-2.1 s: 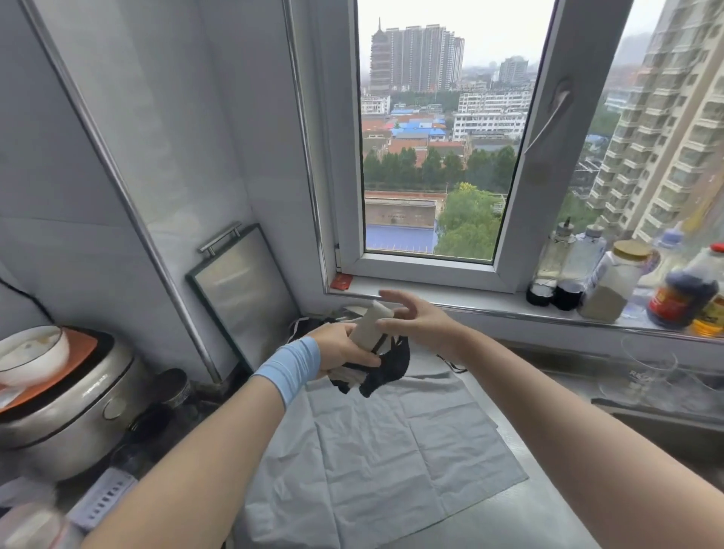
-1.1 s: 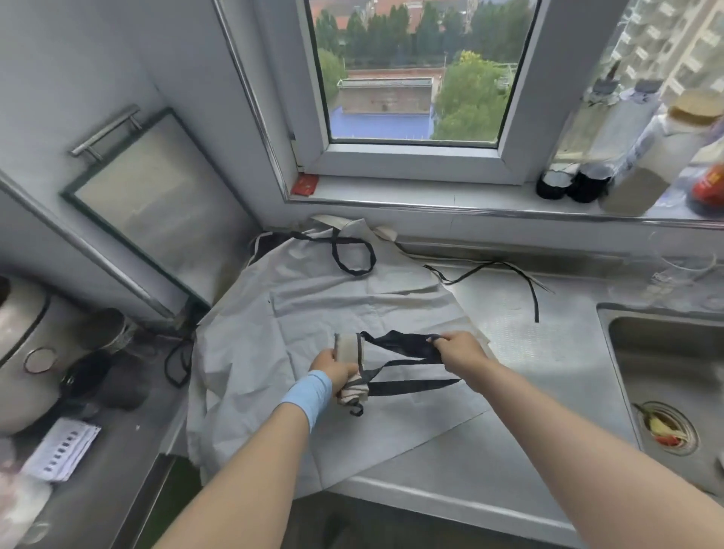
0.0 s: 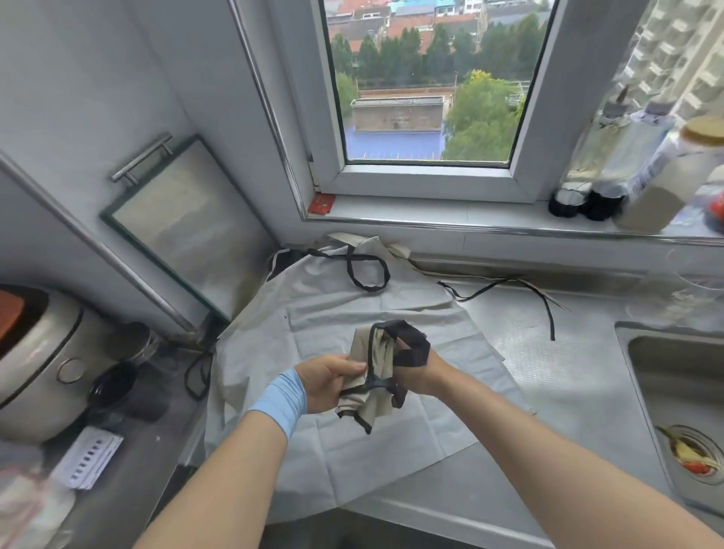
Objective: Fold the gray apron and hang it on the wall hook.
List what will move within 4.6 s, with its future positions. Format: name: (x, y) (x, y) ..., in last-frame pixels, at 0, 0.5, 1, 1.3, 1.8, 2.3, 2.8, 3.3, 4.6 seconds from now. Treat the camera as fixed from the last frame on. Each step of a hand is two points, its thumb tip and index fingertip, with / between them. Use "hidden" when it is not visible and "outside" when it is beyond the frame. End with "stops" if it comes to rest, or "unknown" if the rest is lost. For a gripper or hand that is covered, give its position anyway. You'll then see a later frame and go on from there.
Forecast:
rolled gray apron with black straps: (372, 374) (392, 394) (356, 364) (349, 361) (354, 374) (354, 378) (345, 380) (343, 373) (332, 377)
left hand: (372, 377)/(387, 372) (393, 396)/(402, 402) (357, 369)/(371, 367) (353, 345)/(381, 355) (349, 371)/(356, 374) (356, 367)/(355, 387) (331, 403)/(340, 397) (326, 383)/(328, 391) (320, 386)/(325, 385)
right hand: (388, 375)/(381, 362) (408, 384)/(406, 373) (432, 351)/(430, 353) (381, 372)/(380, 336) (415, 347)/(419, 357) (353, 371)/(353, 379) (326, 383)/(343, 369) (341, 383)/(349, 386) (317, 400)/(338, 372)

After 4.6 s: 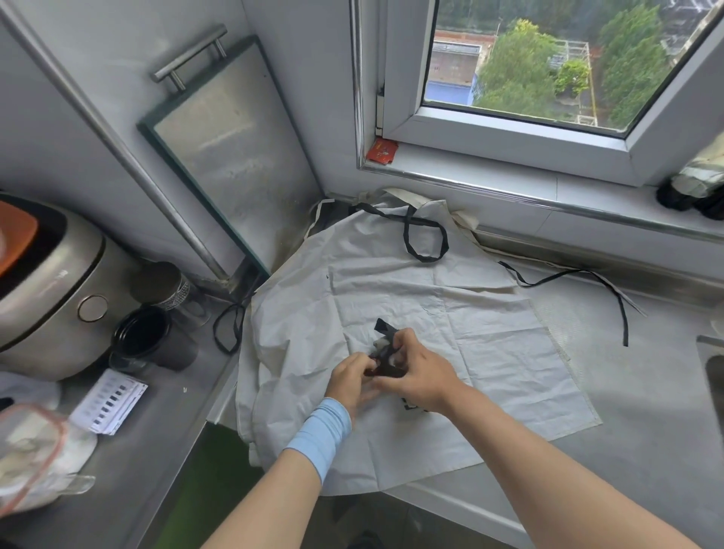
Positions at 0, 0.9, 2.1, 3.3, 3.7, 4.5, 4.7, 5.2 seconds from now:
rolled gray apron with black straps: (389, 357) (415, 369) (375, 190) outside hidden outside outside outside
left hand: (375, 364)/(380, 364) (407, 358)/(404, 358) (360, 175)/(376, 162) unknown
right hand: (374, 381)/(397, 352) (422, 349)/(420, 362) (386, 140)/(390, 164) unknown

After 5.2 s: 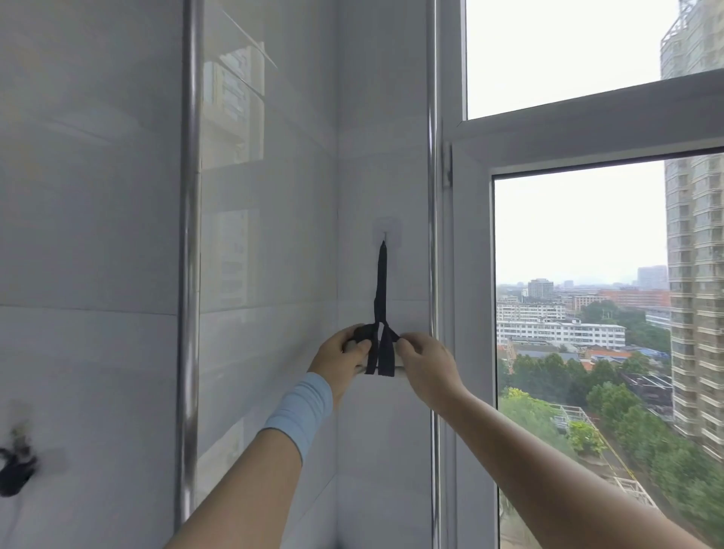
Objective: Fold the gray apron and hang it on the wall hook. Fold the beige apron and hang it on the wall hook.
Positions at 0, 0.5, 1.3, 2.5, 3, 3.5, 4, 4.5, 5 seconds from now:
rolled gray apron with black straps: (380, 351) (376, 356) (376, 353) (398, 372) hidden hidden hidden hidden hidden
left hand: (367, 344)/(372, 331) (370, 369)/(365, 341) (353, 342)/(362, 335) outside unknown
right hand: (403, 342)/(392, 344) (395, 342)/(393, 330) (394, 351)/(392, 341) outside unknown

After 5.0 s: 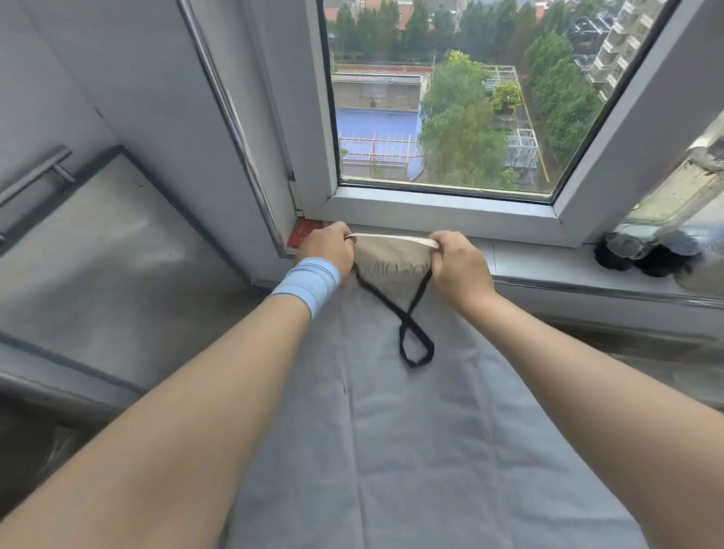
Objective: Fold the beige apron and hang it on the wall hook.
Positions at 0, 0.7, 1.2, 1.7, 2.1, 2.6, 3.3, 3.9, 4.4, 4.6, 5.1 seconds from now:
beige apron with black straps: (419, 430) (420, 442) (428, 496) (425, 534) outside (480, 534) (449, 502) (460, 514) (491, 496) (489, 486) (479, 494)
left hand: (350, 237)/(346, 234) (281, 455)/(283, 432) (247, 496)/(250, 503) outside outside/(431, 533) (404, 519)/(409, 479) (353, 450)/(363, 421) (427, 378)/(434, 402) (449, 393)/(480, 391) (452, 406)/(462, 395) (439, 388)/(445, 400)
right hand: (435, 253)/(432, 237) (357, 445)/(359, 399) outside/(357, 490) outside/(346, 541) (395, 488)/(395, 504) (496, 534)/(471, 460) (395, 449)/(369, 405) (470, 370)/(468, 359) (545, 367)/(532, 380) (482, 398)/(502, 430) (490, 414)/(485, 422)

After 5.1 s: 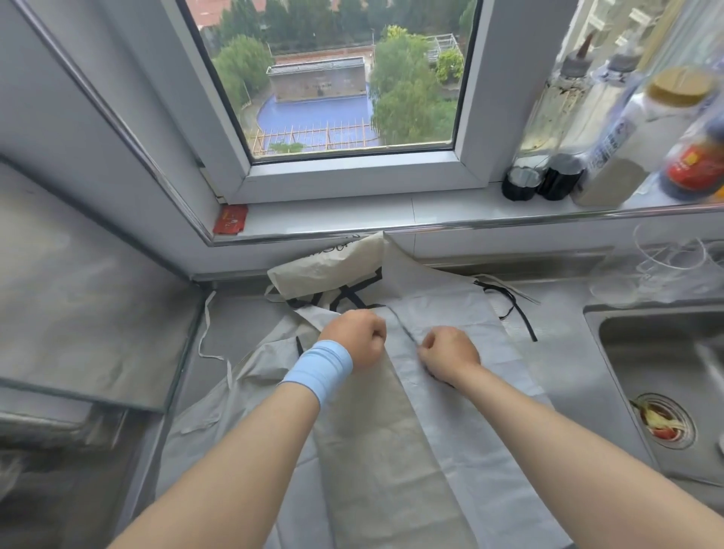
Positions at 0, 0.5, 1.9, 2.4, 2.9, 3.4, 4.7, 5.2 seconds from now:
beige apron with black straps: (413, 419) (418, 426) (372, 384) (385, 409) (385, 404) (395, 425) (365, 414) (351, 410)
left hand: (371, 336)/(380, 346) (374, 372)/(382, 370) (289, 311)/(278, 300) (353, 398)/(346, 356) (481, 508)/(468, 421) (466, 403)/(461, 403) (396, 364)/(400, 359) (309, 315)/(308, 328)
right hand: (427, 352)/(423, 360) (419, 385)/(409, 377) (370, 324)/(353, 309) (393, 381)/(384, 357) (496, 453)/(536, 423) (464, 433)/(482, 437) (412, 356)/(417, 361) (350, 298)/(348, 313)

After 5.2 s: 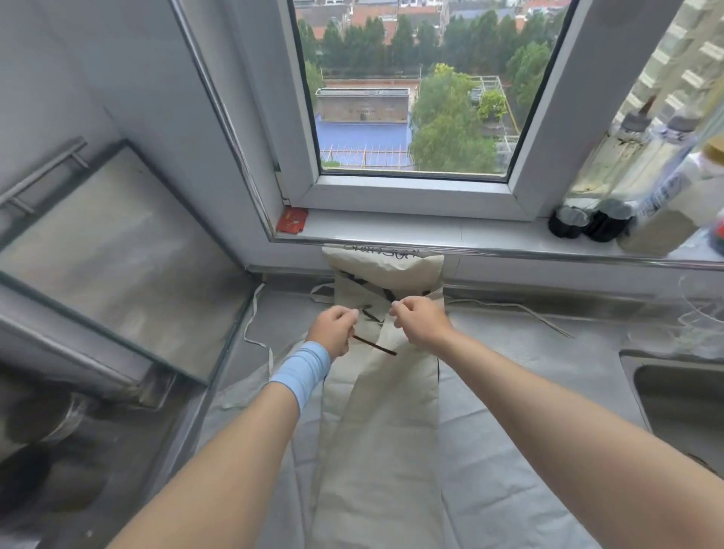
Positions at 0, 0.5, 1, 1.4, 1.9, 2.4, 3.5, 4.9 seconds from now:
beige apron with black straps: (385, 408) (378, 400) (381, 394) (387, 386) (397, 376) (392, 386) (373, 427) (382, 436)
left hand: (355, 314)/(355, 325) (338, 301)/(348, 303) (350, 321)/(363, 318) (387, 299)/(403, 298) (427, 284)/(424, 290) (390, 313)/(395, 299) outside/(369, 504) (351, 410)/(350, 410)
right hand: (395, 304)/(391, 318) (407, 313)/(401, 309) (404, 303)/(395, 304) (441, 332)/(438, 326) (429, 334)/(443, 343) (440, 318)/(435, 315) outside/(383, 505) (435, 406)/(430, 422)

